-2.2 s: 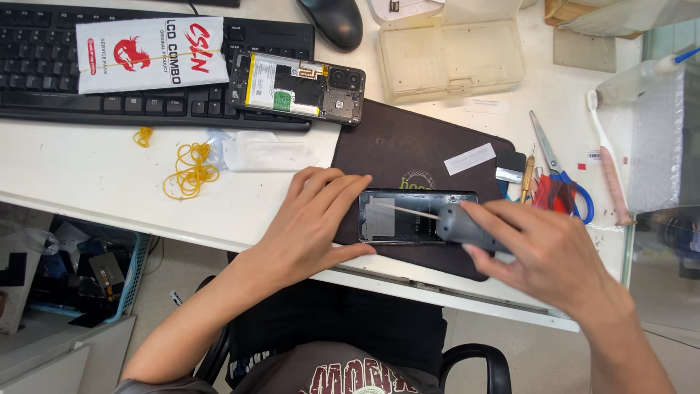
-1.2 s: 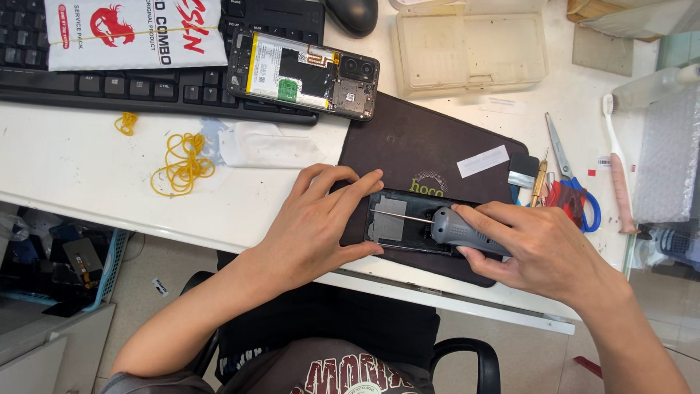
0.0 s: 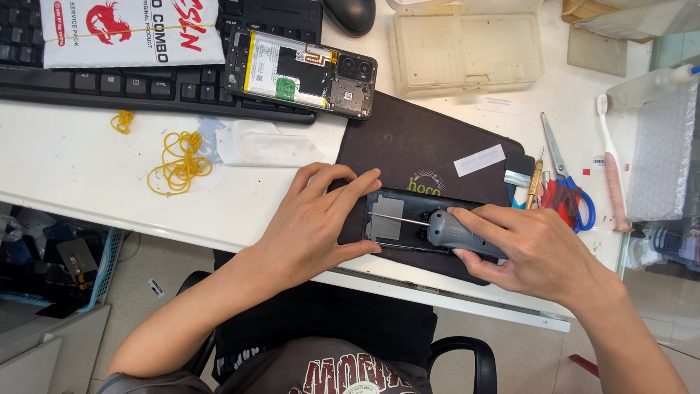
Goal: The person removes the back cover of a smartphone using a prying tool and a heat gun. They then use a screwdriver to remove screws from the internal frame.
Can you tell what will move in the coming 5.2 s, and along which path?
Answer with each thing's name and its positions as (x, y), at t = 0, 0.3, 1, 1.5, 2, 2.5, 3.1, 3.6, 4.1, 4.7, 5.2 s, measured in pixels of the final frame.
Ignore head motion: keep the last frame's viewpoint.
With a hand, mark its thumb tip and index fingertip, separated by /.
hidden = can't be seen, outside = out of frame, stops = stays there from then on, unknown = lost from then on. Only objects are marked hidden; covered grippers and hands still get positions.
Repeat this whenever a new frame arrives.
left hand: (375, 253)/(375, 173) (375, 254)/(375, 172) (375, 254)/(376, 172) (375, 254)/(375, 172) (375, 254)/(375, 173) (375, 255)/(375, 173) (375, 254)/(374, 173) (374, 254)/(370, 166) (370, 259)/(354, 143) (370, 256)/(371, 216) (373, 255)/(370, 218)
right hand: (462, 255)/(451, 210) (460, 252)/(454, 210) (464, 251)/(456, 208) (463, 253)/(456, 209) (464, 251)/(456, 209) (463, 251)/(454, 209) (464, 249)/(456, 207) (465, 243)/(459, 202) (464, 246)/(457, 203) (467, 251)/(469, 208) (470, 254)/(471, 211)

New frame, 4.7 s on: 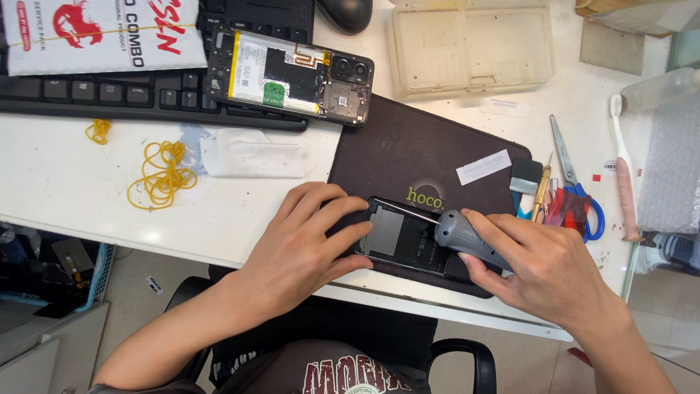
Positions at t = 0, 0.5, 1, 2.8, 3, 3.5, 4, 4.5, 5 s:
grey rotary tool with metal rod: (465, 236) (465, 237) (466, 241) (466, 240) (464, 239) (471, 257) (454, 254) (452, 256) (451, 262)
left hand: (364, 267)/(365, 226) (368, 266)/(365, 227) (369, 266)/(362, 229) (368, 265)/(361, 231) (368, 265)/(361, 230) (368, 264)/(360, 228) (368, 265)/(366, 176) stops
right hand: (468, 259)/(470, 214) (470, 262)/(472, 216) (471, 266)/(471, 219) (470, 264)/(474, 220) (471, 263)/(474, 218) (475, 279)/(480, 235) (459, 276)/(460, 233) (458, 280)/(457, 236) (459, 286)/(455, 240)

